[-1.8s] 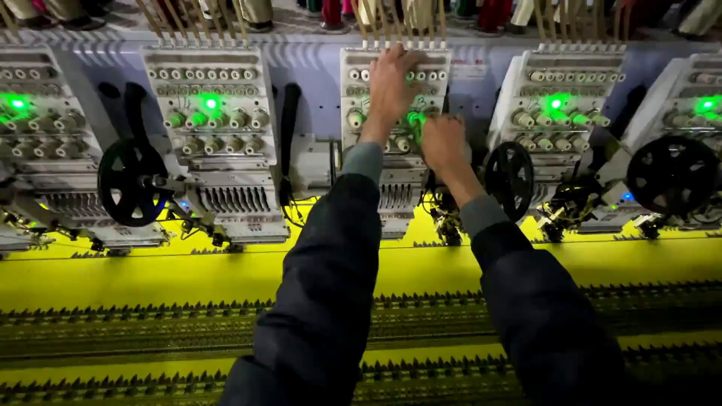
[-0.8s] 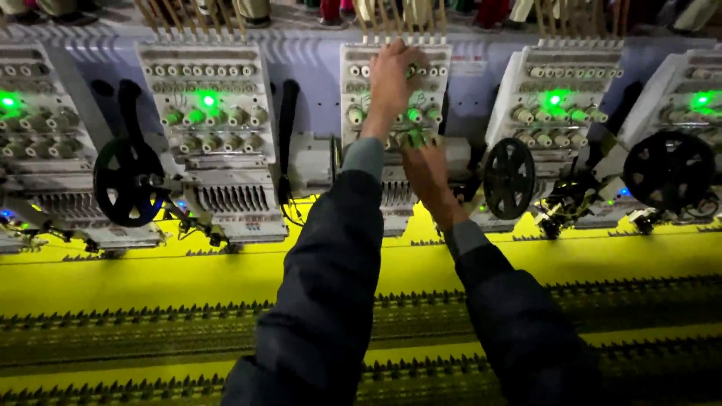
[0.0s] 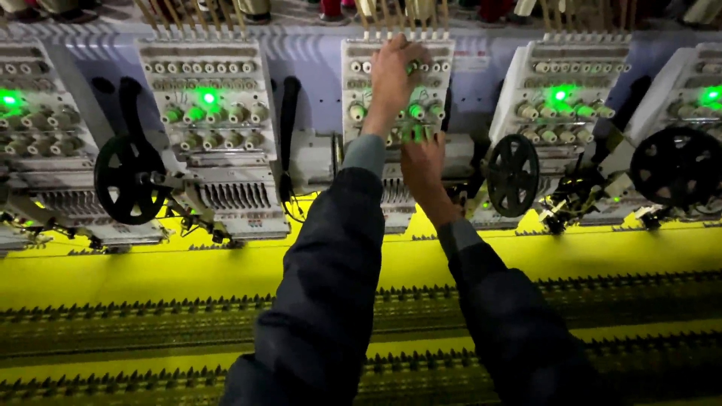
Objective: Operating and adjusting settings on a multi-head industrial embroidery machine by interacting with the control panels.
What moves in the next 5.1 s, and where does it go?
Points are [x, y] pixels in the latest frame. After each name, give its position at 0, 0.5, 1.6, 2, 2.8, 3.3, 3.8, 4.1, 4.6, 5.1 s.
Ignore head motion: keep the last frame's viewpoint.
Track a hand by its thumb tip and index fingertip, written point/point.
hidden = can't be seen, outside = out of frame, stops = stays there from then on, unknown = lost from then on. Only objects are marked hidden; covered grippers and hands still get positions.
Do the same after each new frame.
small white pre-tension knob: [414, 67] [412, 66] [417, 67] [418, 67] [418, 65] [419, 65] [412, 66] [411, 65] [406, 63] [393, 60]
left hand: [429, 73]/[428, 61] [426, 74]/[427, 61] [427, 69]/[426, 58] [436, 76]/[428, 36] [437, 68]/[429, 57] stops
right hand: [402, 143]/[405, 124] [398, 139]/[392, 124] [401, 141]/[397, 142] [398, 139]/[395, 132] [396, 133]/[392, 136] [398, 132]/[392, 147] [397, 134]/[397, 143] [396, 138]/[396, 148] [398, 140]/[392, 125] [399, 144]/[391, 121]

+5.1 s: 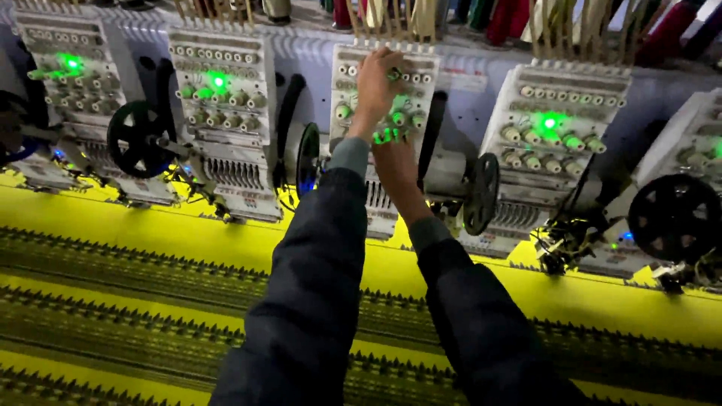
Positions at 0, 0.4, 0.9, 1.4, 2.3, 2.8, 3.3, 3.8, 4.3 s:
small white pre-tension knob: [395, 74] [393, 76] [394, 76] [398, 78] outside stops
large white tension knob: [596, 145] [596, 145] [596, 145] [596, 145] [596, 145] [596, 145] [596, 145] [316, 114] [309, 116]
left hand: [406, 79]/[409, 69] [411, 85]/[409, 65] [408, 82]/[411, 71] [403, 81]/[413, 72] [429, 194]/[433, 168] [378, 176]/[381, 146] [262, 148]/[253, 113] [245, 133]/[247, 139] [246, 136]/[246, 135]
right hand: [380, 151]/[376, 128] [377, 144]/[373, 117] [377, 146]/[372, 124] [381, 146]/[378, 148] [423, 208]/[429, 168] [368, 202]/[381, 152] [275, 144]/[271, 120] [257, 126]/[256, 102] [258, 124]/[258, 102]

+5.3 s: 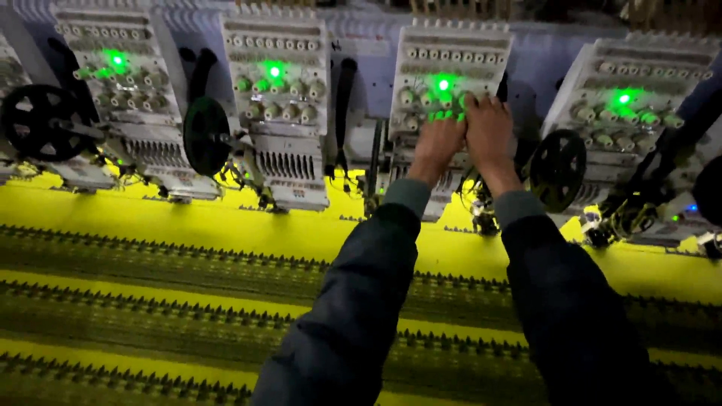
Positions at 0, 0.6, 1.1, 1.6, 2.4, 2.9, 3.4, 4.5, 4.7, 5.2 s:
left hand: [459, 133]/[458, 133] [456, 145]/[459, 126] [459, 131]/[462, 129] [452, 130]/[469, 111] [448, 128]/[475, 107] [446, 129]/[463, 113] [453, 132]/[455, 134] [445, 140]/[444, 145] [445, 137]/[444, 147] [447, 135]/[448, 139]
right hand: [466, 112]/[467, 96] [478, 109]/[469, 98] [477, 99]/[483, 75] [479, 55]/[481, 37] [470, 58]/[473, 44] [468, 54]/[469, 42] [473, 70]/[478, 73] [465, 101]/[467, 99] stops

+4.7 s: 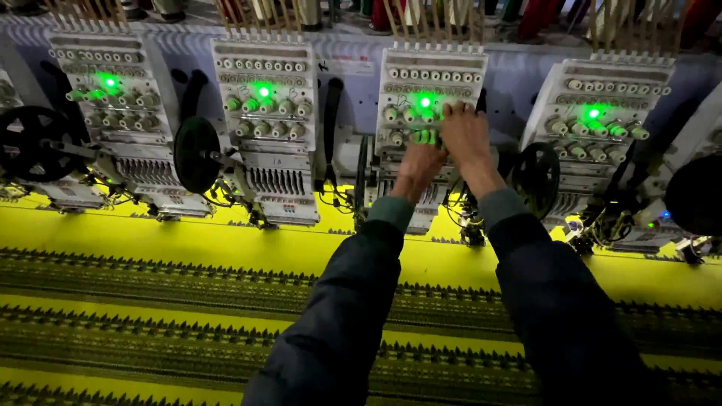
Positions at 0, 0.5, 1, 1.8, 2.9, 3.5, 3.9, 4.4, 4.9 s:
left hand: [434, 153]/[433, 162] [435, 151]/[436, 155] [436, 150]/[435, 150] [445, 150]/[439, 147] [447, 154]/[445, 147] [445, 157]/[447, 151] [442, 156]/[451, 145] [431, 180]/[438, 162] [421, 196]/[432, 171]
right hand: [444, 120]/[450, 111] [447, 117]/[450, 115] [452, 120]/[455, 118] [445, 122]/[451, 113] [452, 120]/[460, 115] [454, 125]/[458, 120] [451, 127]/[457, 121] [453, 157]/[455, 171] [438, 179]/[450, 166]

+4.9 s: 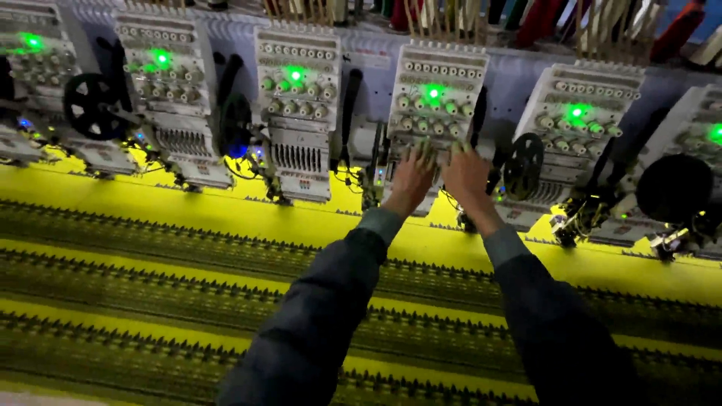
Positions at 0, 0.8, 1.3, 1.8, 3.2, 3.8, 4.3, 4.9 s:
large white tension knob: [614, 131] [614, 131] [614, 131] [614, 131] [614, 131] [614, 131] [604, 140] [597, 138]
left hand: [427, 176]/[437, 154] [435, 217]/[441, 184] [432, 254]/[445, 220] [435, 298]/[453, 266] [545, 332]/[571, 300] [564, 206]/[578, 181] [575, 111]/[584, 101] [596, 98]/[602, 86]
right hand: [442, 161]/[454, 150] [431, 219]/[446, 190] [437, 257]/[446, 227] [449, 321]/[451, 287] [547, 342]/[565, 306] [556, 211]/[571, 190] [586, 152]/[587, 141] [584, 146]/[587, 133]

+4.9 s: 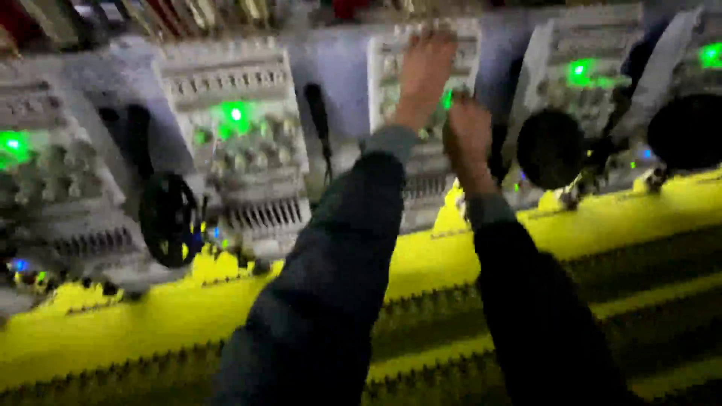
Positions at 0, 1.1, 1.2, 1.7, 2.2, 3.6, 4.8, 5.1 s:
left hand: [449, 54]/[450, 37] [442, 50]/[449, 48] [439, 57]/[448, 47] [435, 55]/[452, 34] [454, 53]/[457, 35] [460, 61]/[460, 43] [454, 60]/[460, 51] [442, 133]/[454, 102]
right hand: [458, 112]/[456, 97] [460, 104]/[461, 90] [462, 104]/[463, 91] [463, 104]/[461, 105] [468, 108]/[464, 124] [469, 106]/[464, 97] [461, 129]/[466, 96] [446, 168]/[466, 131]

